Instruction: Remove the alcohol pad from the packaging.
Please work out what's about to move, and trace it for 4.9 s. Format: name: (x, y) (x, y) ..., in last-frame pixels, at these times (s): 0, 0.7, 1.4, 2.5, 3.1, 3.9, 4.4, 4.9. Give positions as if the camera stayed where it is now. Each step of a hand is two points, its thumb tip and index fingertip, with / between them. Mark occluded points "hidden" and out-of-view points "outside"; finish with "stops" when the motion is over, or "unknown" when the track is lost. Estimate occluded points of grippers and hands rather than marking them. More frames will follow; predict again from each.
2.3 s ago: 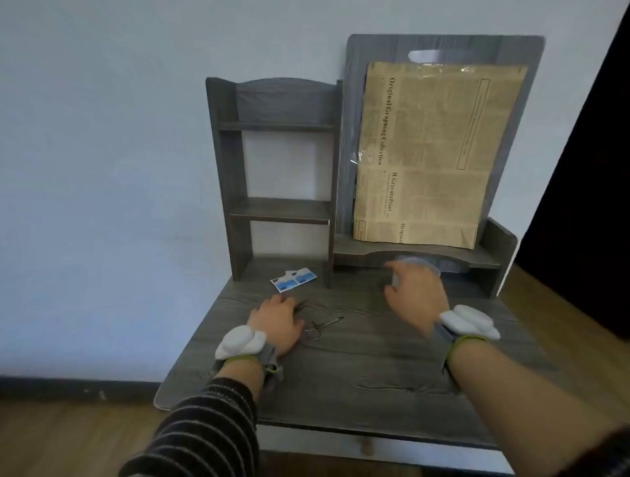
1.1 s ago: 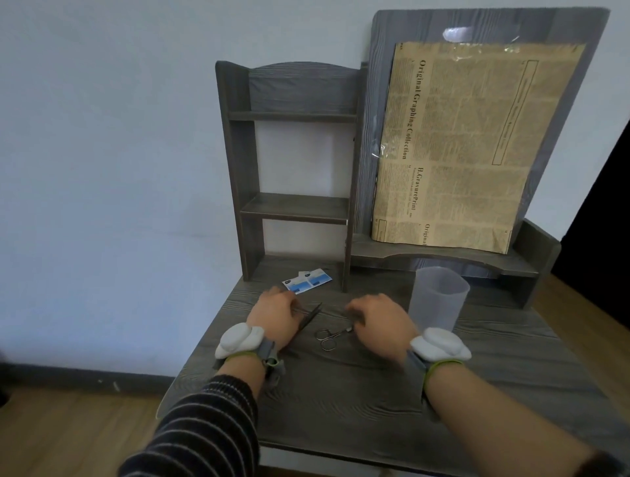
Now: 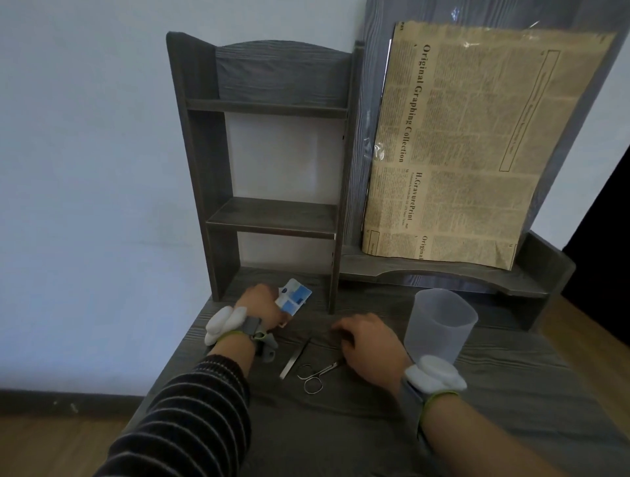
blue and white pad packet: (299, 292) (338, 332) (355, 359) (354, 337) (330, 331) (309, 360) (310, 352) (311, 344)
blue and white pad packet: (287, 304) (306, 328) (318, 343) (289, 300) stops
left hand: (288, 313)/(277, 304) (311, 310)/(310, 311) (321, 323)/(324, 320) (266, 284)/(272, 293) (326, 314)/(324, 315) (319, 333)/(324, 334) (322, 334)/(324, 332) (321, 330)/(312, 329)
right hand: (342, 335)/(331, 320) (340, 310)/(332, 297) (355, 324)/(350, 328) (371, 318)/(362, 303) (351, 324)/(345, 322) (329, 342)/(326, 347) (333, 334)/(327, 335) (334, 334)/(327, 334)

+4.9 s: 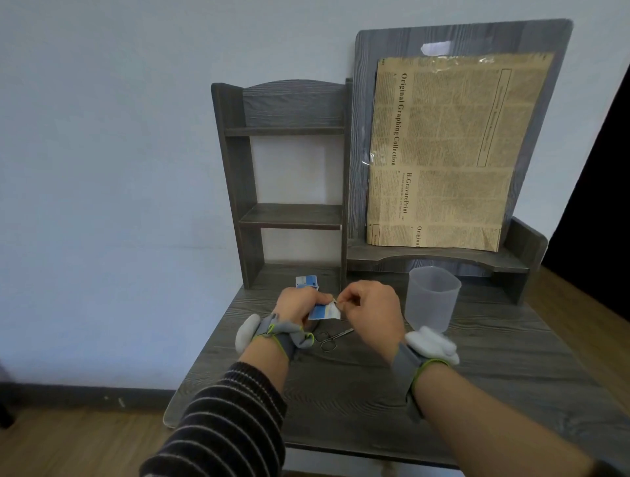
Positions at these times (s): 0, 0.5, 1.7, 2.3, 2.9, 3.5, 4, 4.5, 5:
white alcohol pad: hidden hidden hidden hidden (284, 298) (310, 295) (318, 294) (320, 293) (324, 295)
blue and white pad packet: (325, 310) (328, 313) (287, 305) (262, 307) (267, 305) (279, 319) stops
small wrapper strip: hidden hidden (320, 320) (294, 310) (271, 323) stops
left hand: (332, 300)/(326, 301) (333, 293)/(331, 296) (290, 293)/(283, 303) (262, 297)/(266, 297) (269, 297)/(269, 296) (276, 295)/(277, 294) (310, 290)/(311, 295) (312, 287)/(315, 289) (322, 287)/(324, 289)
right hand: (341, 300)/(336, 301) (345, 304)/(340, 299) (329, 313)/(323, 316) (301, 304)/(298, 304) (291, 296)/(288, 301) (319, 292)/(317, 294) (328, 292)/(324, 293) (329, 281)/(327, 296) (329, 286)/(325, 293)

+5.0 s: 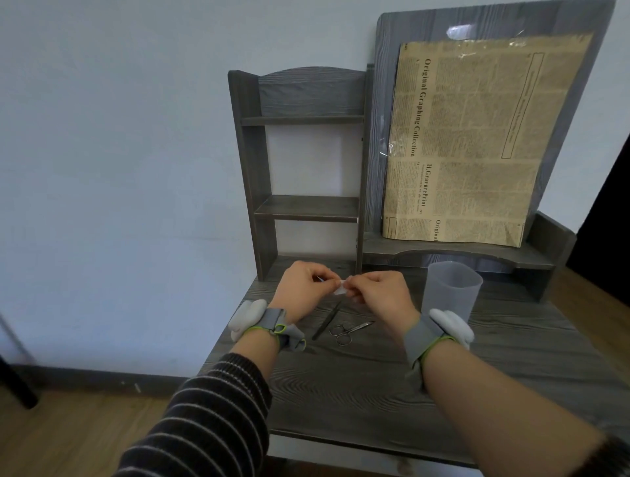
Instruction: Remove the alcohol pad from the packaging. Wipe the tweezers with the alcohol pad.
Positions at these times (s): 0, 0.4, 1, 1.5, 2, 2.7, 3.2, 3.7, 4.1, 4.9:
metal tweezers: (326, 322) (326, 322) (326, 322) (326, 322) (326, 322) (331, 315) (324, 309) (375, 281) (381, 275) (401, 270)
white alcohol pad: (341, 288) (342, 285) (342, 289) (338, 285) (346, 282) (377, 296) (375, 300) (377, 292) (374, 287) (380, 273)
left hand: (338, 281)/(341, 282) (336, 275)/(338, 283) (342, 279)/(343, 286) (330, 277)/(332, 283) (332, 269)/(337, 272) (322, 322)/(309, 317) (317, 311)/(314, 313) (355, 299)/(359, 297) (366, 298)/(365, 293) (378, 278)/(378, 285)
right hand: (346, 280)/(342, 287) (349, 281)/(346, 287) (345, 285)/(341, 287) (350, 287)/(346, 291) (348, 285)/(345, 281) (378, 295)/(380, 293) (377, 297)/(374, 294) (377, 291)/(373, 286) (379, 292)/(373, 285) (375, 279)/(382, 284)

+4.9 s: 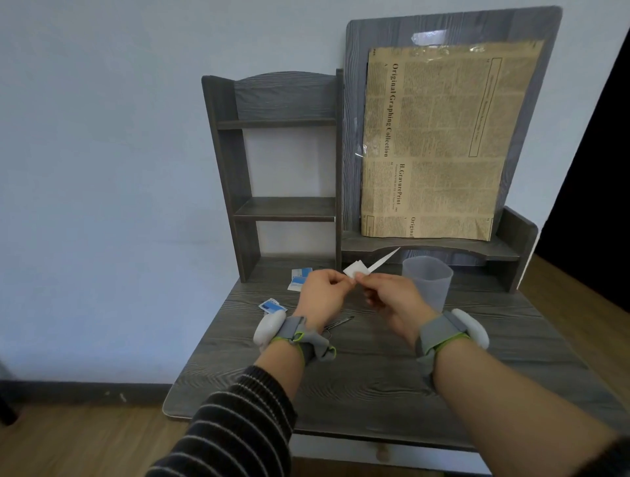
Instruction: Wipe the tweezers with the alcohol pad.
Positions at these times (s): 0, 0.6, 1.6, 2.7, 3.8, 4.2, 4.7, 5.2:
metal tweezers: (375, 266) (368, 267) (368, 264) (370, 262) (365, 261) (361, 260) (347, 248) (357, 258)
white alcohol pad: (355, 269) (375, 255) (356, 267) (370, 259) (373, 247) (364, 248) (373, 249) (363, 250)
left hand: (354, 274)/(355, 281) (346, 275)/(349, 279) (347, 277)/(350, 282) (350, 276)/(354, 287) (349, 276)/(356, 286) (348, 276)/(355, 285) (334, 273)/(342, 280) (343, 280)/(351, 287)
right hand: (351, 275)/(357, 280) (371, 258)/(374, 263) (351, 272)/(356, 275) (362, 260)/(366, 265) (368, 251)/(372, 253) (360, 252)/(368, 253) (368, 252)/(371, 253) (360, 253)/(362, 255)

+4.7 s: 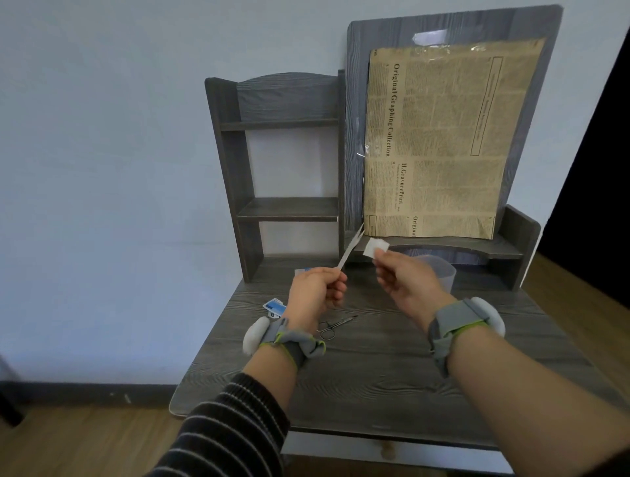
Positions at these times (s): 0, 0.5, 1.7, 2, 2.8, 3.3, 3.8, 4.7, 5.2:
metal tweezers: (350, 247) (361, 257) (367, 256) (367, 258) (371, 259) (359, 257) (366, 254) (367, 251) (370, 249)
white alcohol pad: (376, 248) (366, 249) (379, 242) (363, 257) (372, 251) (358, 257) (361, 257) (370, 243) (363, 258)
left hand: (338, 272)/(346, 279) (347, 279)/(355, 286) (348, 274)/(354, 279) (349, 275)/(353, 281) (352, 274)/(357, 280) (351, 278)/(355, 284) (356, 271)/(366, 282) (354, 264)/(356, 273) (360, 263)/(360, 273)
right hand: (372, 252)/(374, 253) (363, 253)/(365, 254) (376, 245)/(376, 248) (364, 261)/(363, 263) (373, 257)/(372, 256) (355, 262)/(355, 263) (356, 261)/(357, 263) (364, 246)/(367, 251) (358, 261)/(358, 264)

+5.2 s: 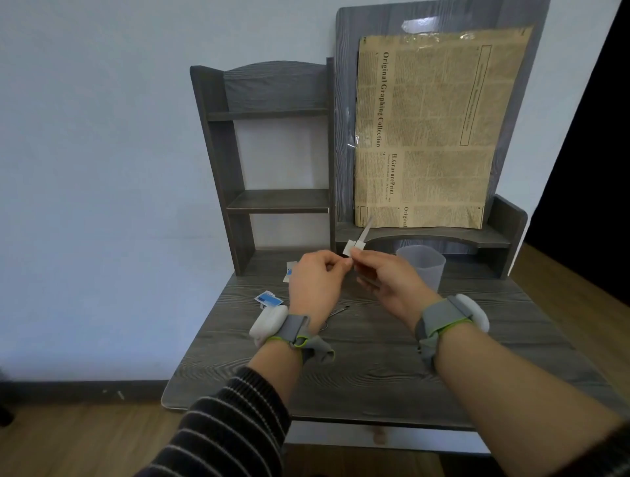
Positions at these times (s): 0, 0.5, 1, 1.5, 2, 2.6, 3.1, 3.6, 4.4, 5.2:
metal tweezers: (360, 239) (363, 250) (361, 241) (371, 259) (375, 240) (379, 248) (385, 229) (432, 224) (410, 239) (404, 255)
white alcohol pad: (353, 248) (377, 231) (353, 250) (383, 234) (382, 227) (394, 227) (453, 215) (489, 233) (473, 246) (466, 252)
left hand: (350, 254)/(351, 263) (347, 262)/(351, 265) (345, 259)/(346, 265) (358, 273)/(361, 278) (357, 258)/(364, 263) (363, 259)/(366, 264) (366, 235)/(366, 242) (414, 203)/(405, 212) (410, 220)/(407, 226) (411, 237)/(407, 240)
right hand: (348, 251)/(349, 254) (371, 232)/(371, 235) (348, 253)/(349, 258) (378, 238)/(380, 241) (375, 229)/(378, 233) (387, 230)/(389, 233) (445, 216)/(449, 219) (487, 234)/(484, 236) (472, 247)/(467, 248) (468, 254)/(464, 253)

